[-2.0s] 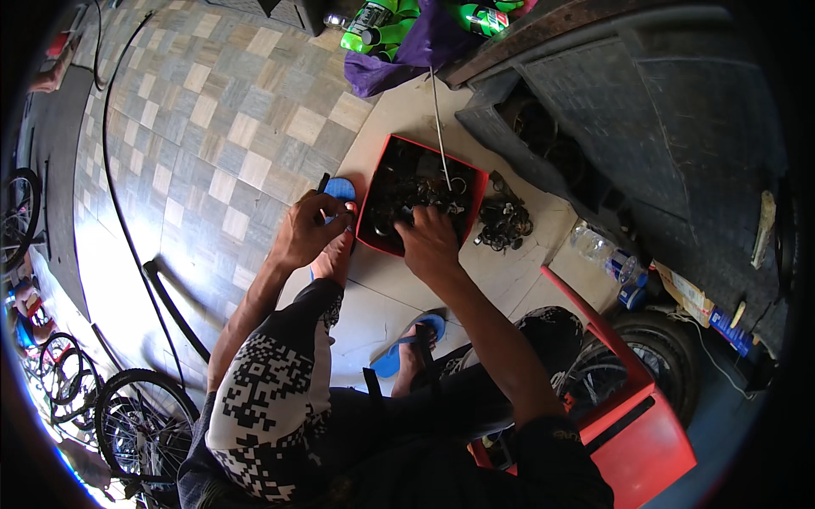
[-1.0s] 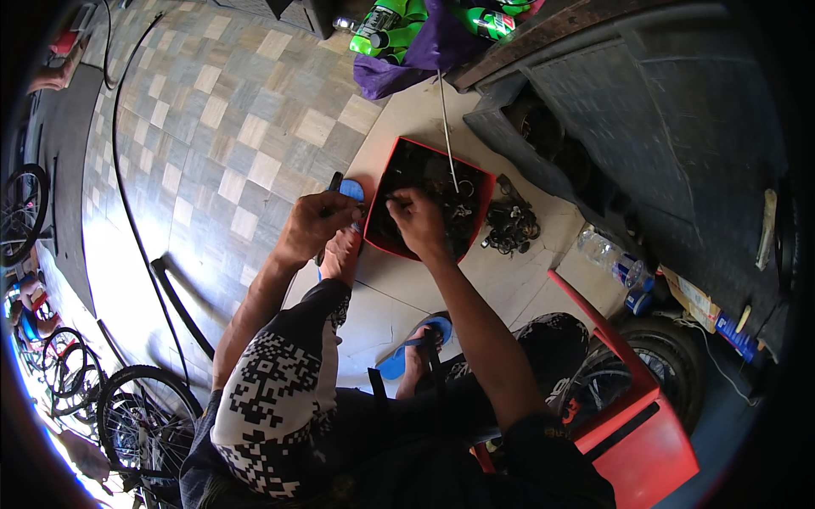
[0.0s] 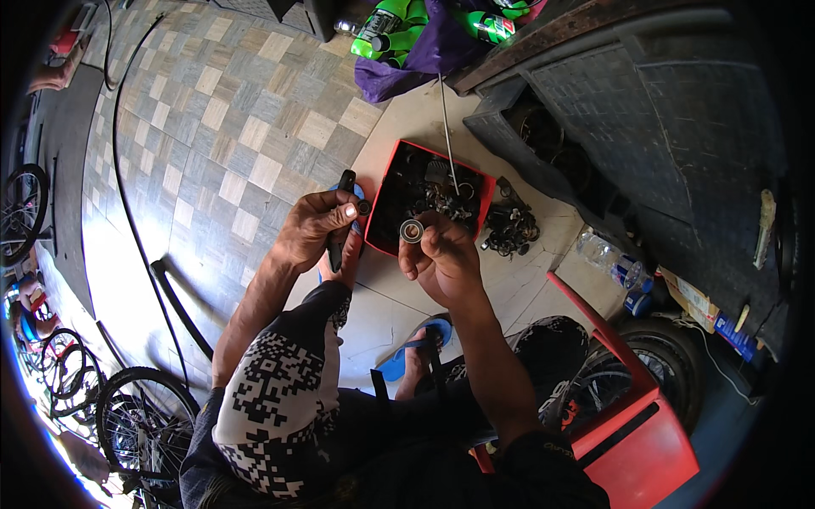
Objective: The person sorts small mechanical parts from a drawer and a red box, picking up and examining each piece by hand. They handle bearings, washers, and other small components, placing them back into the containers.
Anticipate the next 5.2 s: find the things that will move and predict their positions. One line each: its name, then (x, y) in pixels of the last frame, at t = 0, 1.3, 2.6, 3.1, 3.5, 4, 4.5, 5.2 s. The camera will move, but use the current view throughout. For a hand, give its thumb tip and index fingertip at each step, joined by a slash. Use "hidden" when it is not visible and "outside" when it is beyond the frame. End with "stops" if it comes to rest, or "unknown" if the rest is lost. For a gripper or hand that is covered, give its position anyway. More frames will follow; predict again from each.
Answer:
black metal linkage plate: (340, 221) (340, 220) (342, 221) (348, 227) (348, 228) (349, 229) (360, 229) (364, 239)
silver ball bearing: (411, 230) (419, 248) (401, 238) (377, 222) (376, 223) (378, 224) (416, 213) (399, 209)
small dark pivot bolt: (363, 207) (366, 207) (368, 210) (367, 219) (357, 213) (343, 205) (327, 196) (327, 202)
left hand: (352, 204)/(361, 208) (354, 205)/(362, 207) (357, 207)/(363, 207) (359, 217)/(368, 219) (356, 215)/(369, 220) (360, 221)/(369, 221) (315, 191)/(325, 199) (319, 194)/(329, 204)
right hand: (433, 231)/(412, 227) (442, 256)/(421, 245) (395, 256)/(405, 224) (372, 237)/(380, 208) (371, 236)/(378, 207) (373, 236)/(379, 210) (405, 229)/(414, 200) (395, 225)/(402, 194)

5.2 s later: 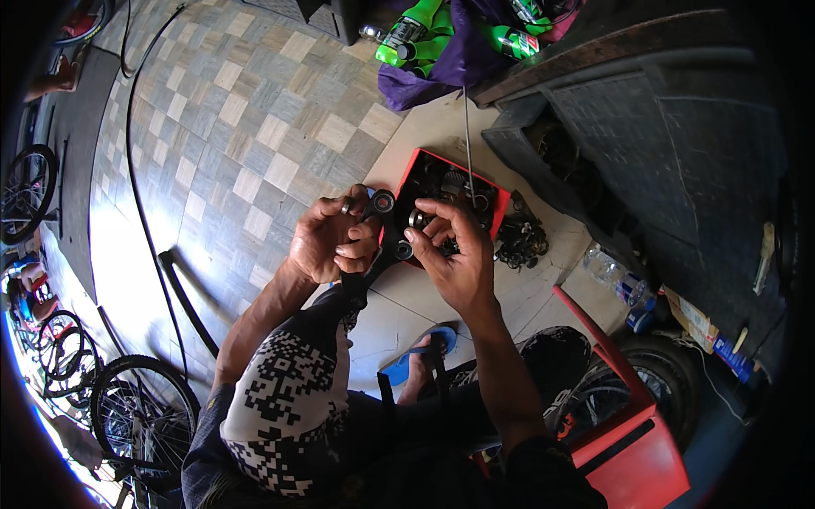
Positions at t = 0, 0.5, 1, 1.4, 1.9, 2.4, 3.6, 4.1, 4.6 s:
black metal linkage plate: (381, 246) (382, 249) (385, 253) (387, 254) (387, 258) (380, 261) (321, 204) (328, 202) (330, 206)
silver ball bearing: (418, 219) (414, 217) (413, 212) (410, 214) (399, 219) (397, 220) hidden hidden hidden
small dark pivot bolt: (346, 207) (350, 209) (357, 211) (364, 215) (367, 220) (369, 227) hidden hidden hidden
left hand: (339, 198)/(348, 209) (342, 201)/(351, 208) (346, 203)/(356, 206) (352, 203)/(362, 212) (356, 212)/(364, 221) (360, 215)/(365, 227) (319, 175)/(324, 184) (337, 191)/(335, 199) (339, 198)/(337, 205)
right hand: (412, 233)/(421, 204) (411, 232)/(418, 200) (413, 227)/(420, 199) (409, 230)/(415, 201) (399, 236)/(405, 207) (401, 236)/(406, 212) (419, 246)/(429, 233) (413, 233)/(413, 215) (426, 256)/(417, 248)

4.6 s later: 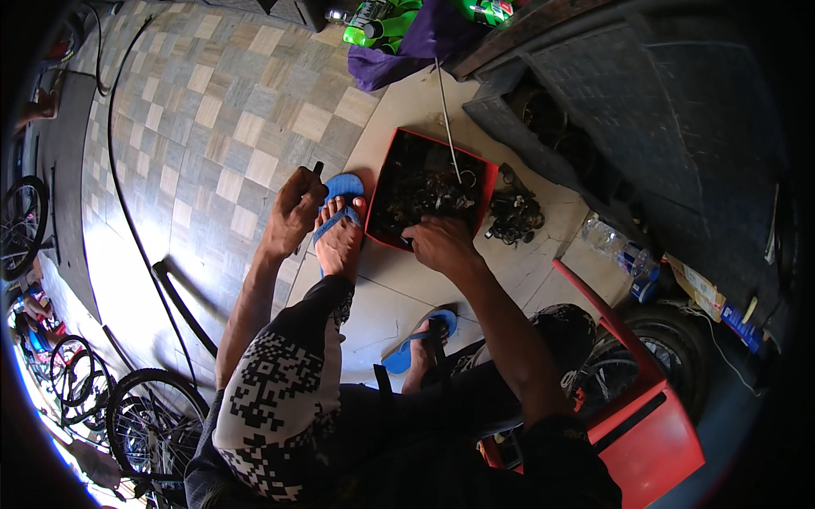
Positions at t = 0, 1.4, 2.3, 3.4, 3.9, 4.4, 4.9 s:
black metal linkage plate: (311, 197) (327, 194) stops
left hand: (318, 188)/(317, 195) (338, 194)/(335, 200) (338, 195)/(334, 201) (339, 198)/(334, 203) (337, 194)/(333, 201) (341, 199)/(336, 203) (340, 202)/(335, 206)
right hand: (416, 239)/(406, 232) (387, 247)/(383, 217) (408, 221)/(403, 194) (397, 208)/(394, 187) (425, 232)/(417, 211) (425, 187)/(422, 170) (420, 186)/(423, 176)

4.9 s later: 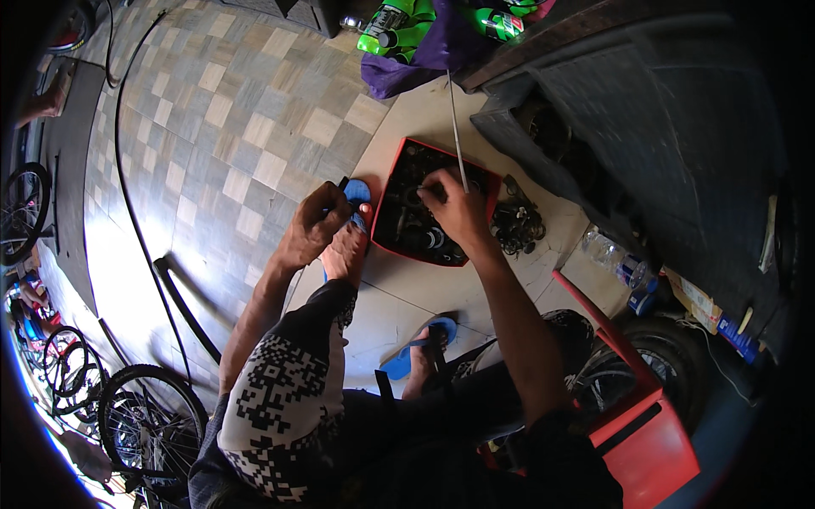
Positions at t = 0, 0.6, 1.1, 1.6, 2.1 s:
black metal linkage plate: (336, 200) (351, 215) (349, 223) (368, 234) (362, 229)
small metal bearing: (425, 191) (434, 221) (439, 227) (435, 220) (426, 224)
left hand: (349, 207)/(343, 211) (366, 216)/(364, 220) (358, 214)/(360, 217) (335, 198)/(346, 196) (371, 221)/(364, 220)
right hand: (426, 194)/(429, 184) (438, 228)/(430, 203) (447, 233)/(431, 204) (447, 228)/(431, 198) (422, 238)/(423, 204)

